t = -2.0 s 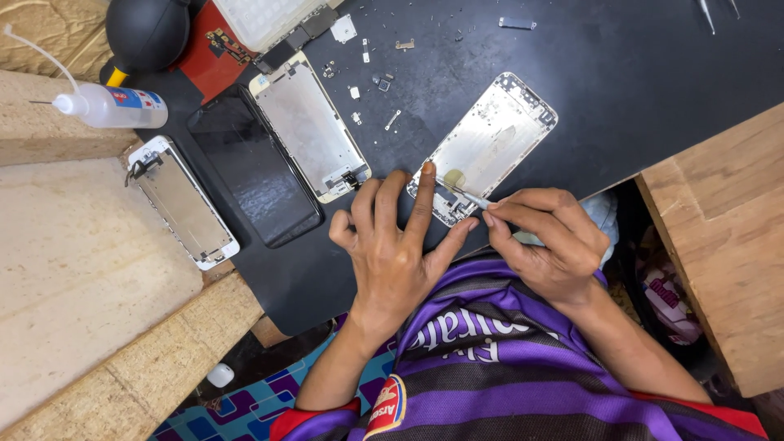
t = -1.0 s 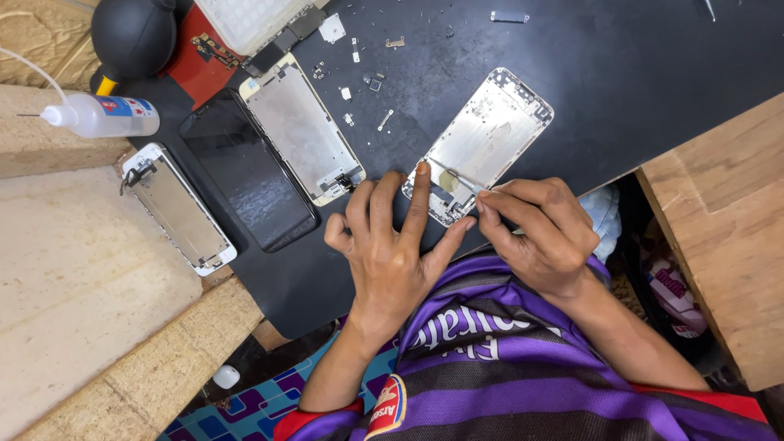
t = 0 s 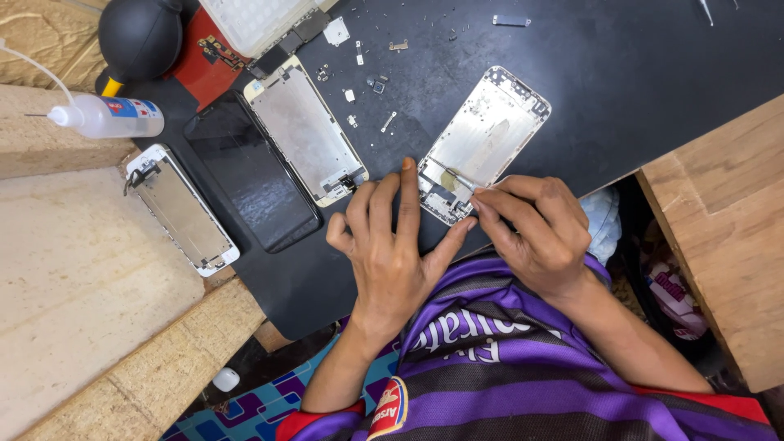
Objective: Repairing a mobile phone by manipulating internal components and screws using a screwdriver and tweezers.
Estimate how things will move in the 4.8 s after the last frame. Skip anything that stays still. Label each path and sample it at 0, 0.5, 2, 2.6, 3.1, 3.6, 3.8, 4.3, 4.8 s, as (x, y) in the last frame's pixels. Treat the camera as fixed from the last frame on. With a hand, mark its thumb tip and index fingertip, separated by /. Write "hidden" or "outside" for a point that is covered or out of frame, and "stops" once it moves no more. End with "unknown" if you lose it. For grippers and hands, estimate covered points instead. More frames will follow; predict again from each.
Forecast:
silver phone rear housing: (480, 146) (475, 146) (468, 146) stops
right hand: (479, 199)/(483, 193) (473, 193)/(480, 186) (466, 190)/(478, 175) (467, 186)/(479, 177) (465, 182)/(475, 173) (463, 181)/(477, 173) (466, 178)/(480, 174) (462, 179)/(479, 168) (454, 181)/(475, 163)

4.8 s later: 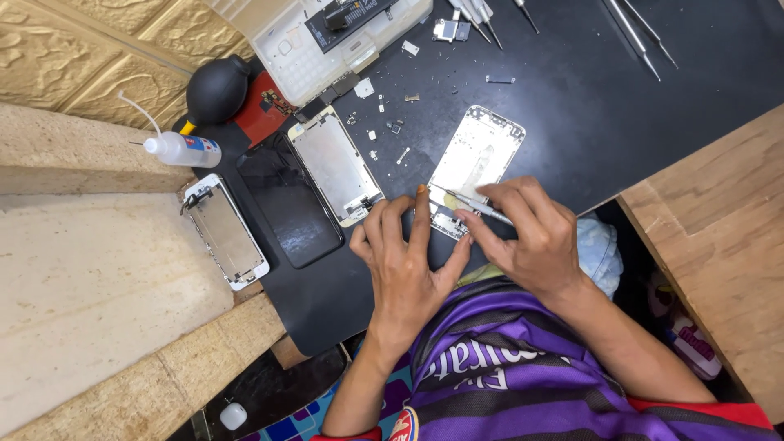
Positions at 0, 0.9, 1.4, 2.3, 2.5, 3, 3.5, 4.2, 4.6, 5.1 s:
silver phone rear housing: (472, 174) (469, 177) (467, 177) (458, 180) (458, 183) (459, 183) (461, 183) (466, 177) (476, 173) (478, 173)
silver precision screwdriver: (474, 205) (471, 205) (459, 203) (464, 211) (465, 219) (464, 227) (463, 227) (466, 227) (472, 222) (473, 221)
left hand: (469, 236)/(426, 188) (469, 238)/(424, 192) (469, 238)/(419, 199) (458, 242)/(410, 203) (450, 236)/(412, 203) (448, 235)/(410, 202) (447, 236)/(411, 202) (456, 238)/(411, 202) (465, 242)/(418, 200) (466, 244)/(419, 201)
right hand: (464, 208)/(482, 192) (469, 203)/(483, 203) (448, 198)/(450, 194) (451, 202)/(452, 199) (451, 210)/(451, 208) (452, 217)/(455, 216) (453, 220)/(457, 218) (464, 223)/(469, 223) stops

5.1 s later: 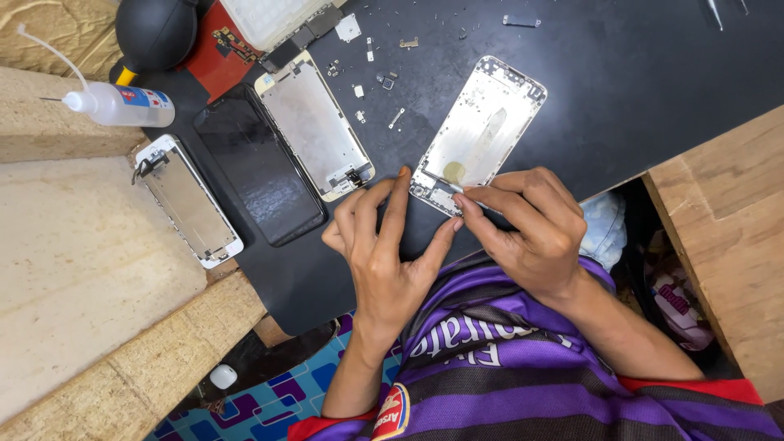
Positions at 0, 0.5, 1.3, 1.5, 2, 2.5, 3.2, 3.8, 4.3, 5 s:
silver phone rear housing: (479, 137) (479, 137) (476, 137) (476, 139) (473, 139) (468, 139) (450, 158) (432, 174) (425, 179) (422, 187)
silver precision screwdriver: (470, 194) (470, 194) (470, 194) (469, 193) (468, 192) (460, 192) (542, 175) (591, 145) (404, 112) (401, 100)
left hand: (462, 220)/(410, 171) (461, 220)/(411, 170) (458, 221)/(410, 173) (458, 220)/(412, 173) (457, 221)/(411, 174) (452, 221)/(408, 173) (402, 171)/(405, 155) (387, 176)/(395, 161) (391, 179)/(385, 162) (385, 178)/(377, 168)
right hand: (462, 196)/(470, 192) (459, 196)/(470, 193) (459, 195)/(471, 190) (457, 196)/(474, 189) (462, 188)/(473, 186) (449, 194)/(466, 187) (521, 161)/(540, 163) (586, 142)/(591, 136) (403, 127)/(379, 118) (407, 122)/(391, 107)

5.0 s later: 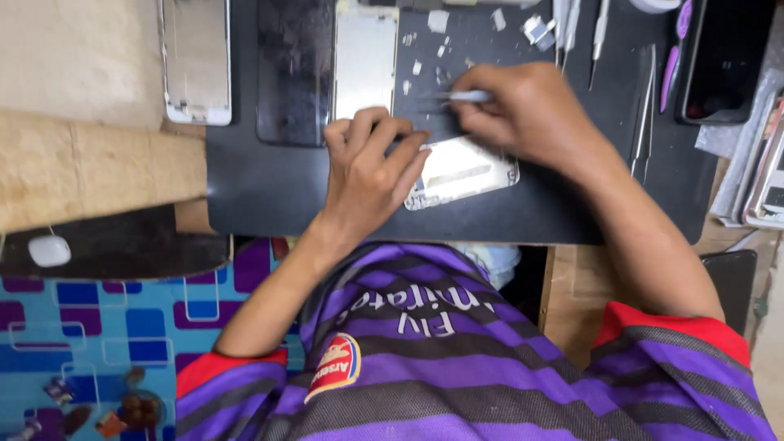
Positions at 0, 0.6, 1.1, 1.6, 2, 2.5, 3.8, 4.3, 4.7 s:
silver phone rear housing: (454, 173) (438, 167) (435, 164) (438, 163) (441, 164) (443, 165) (456, 164) stops
silver precision screwdriver: (472, 96) (490, 138) (468, 139) (497, 123) (479, 130) (476, 140) (477, 124) (481, 119) (482, 114)
left hand: (426, 148)/(425, 136) (410, 148)/(416, 136) (430, 141)/(435, 118) (441, 134)/(444, 115) (441, 132)/(444, 115) (439, 141)/(443, 119) (459, 130)/(423, 92) (456, 132)/(427, 96) (457, 132)/(428, 96)
right hand: (462, 116)/(461, 96) (473, 143)/(473, 133) (465, 143)/(462, 131) (483, 124)/(481, 114) (469, 136)/(466, 124) (469, 139)/(472, 128) (476, 132)/(472, 120) (483, 128)/(480, 114) (482, 125)/(480, 109)

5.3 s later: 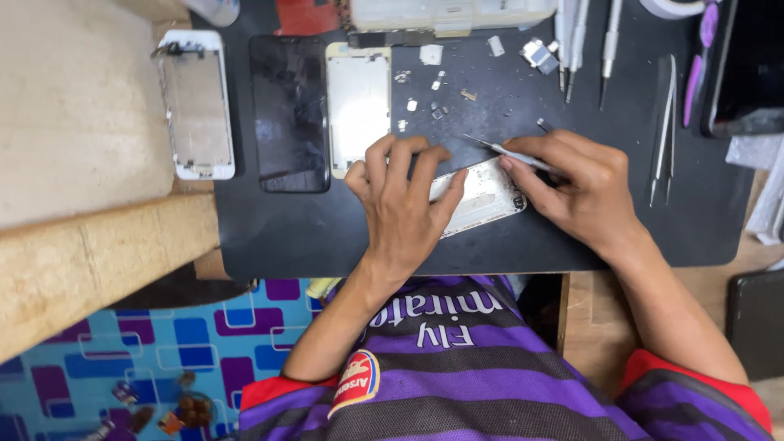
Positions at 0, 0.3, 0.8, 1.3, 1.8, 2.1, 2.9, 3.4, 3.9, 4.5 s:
silver phone rear housing: (467, 198) (490, 193) (499, 197) (501, 199) (502, 196) (498, 197) (500, 203) (497, 202) (495, 205) (491, 214)
silver precision screwdriver: (512, 154) (541, 221) (527, 217) (527, 215) (528, 213) (527, 209) (527, 210) (527, 209) (529, 212) (537, 223)
left hand: (463, 170)/(447, 154) (483, 161)/(480, 165) (490, 166)/(495, 168) (492, 166)/(497, 168) (494, 164)/(499, 166) (496, 165)/(502, 165) (497, 171)/(502, 168) (494, 169)/(500, 167) (494, 169)/(500, 172) (483, 182)/(482, 165)
right hand: (510, 161)/(510, 146) (535, 220)/(539, 215) (524, 209)/(529, 207) (521, 208)/(528, 206) (522, 205)/(530, 201) (522, 201)/(528, 198) (515, 202)/(534, 202) (511, 198)/(535, 204) (518, 201)/(529, 211) (526, 211)/(539, 218)

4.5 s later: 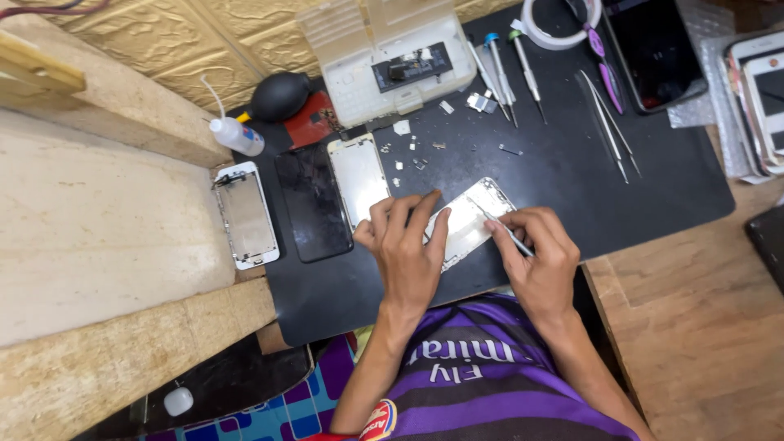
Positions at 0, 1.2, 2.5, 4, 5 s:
silver precision screwdriver: (501, 227) (462, 239) (465, 239) (488, 239) (486, 231)
left hand: (447, 207)/(441, 194) (418, 218)/(418, 208) (418, 218)/(418, 213) (428, 221)/(424, 210) (439, 222)/(443, 210)
right hand: (490, 220)/(502, 222) (452, 228)/(454, 234) (454, 227)/(455, 231) (479, 227)/(482, 229) (480, 226)/(486, 225)

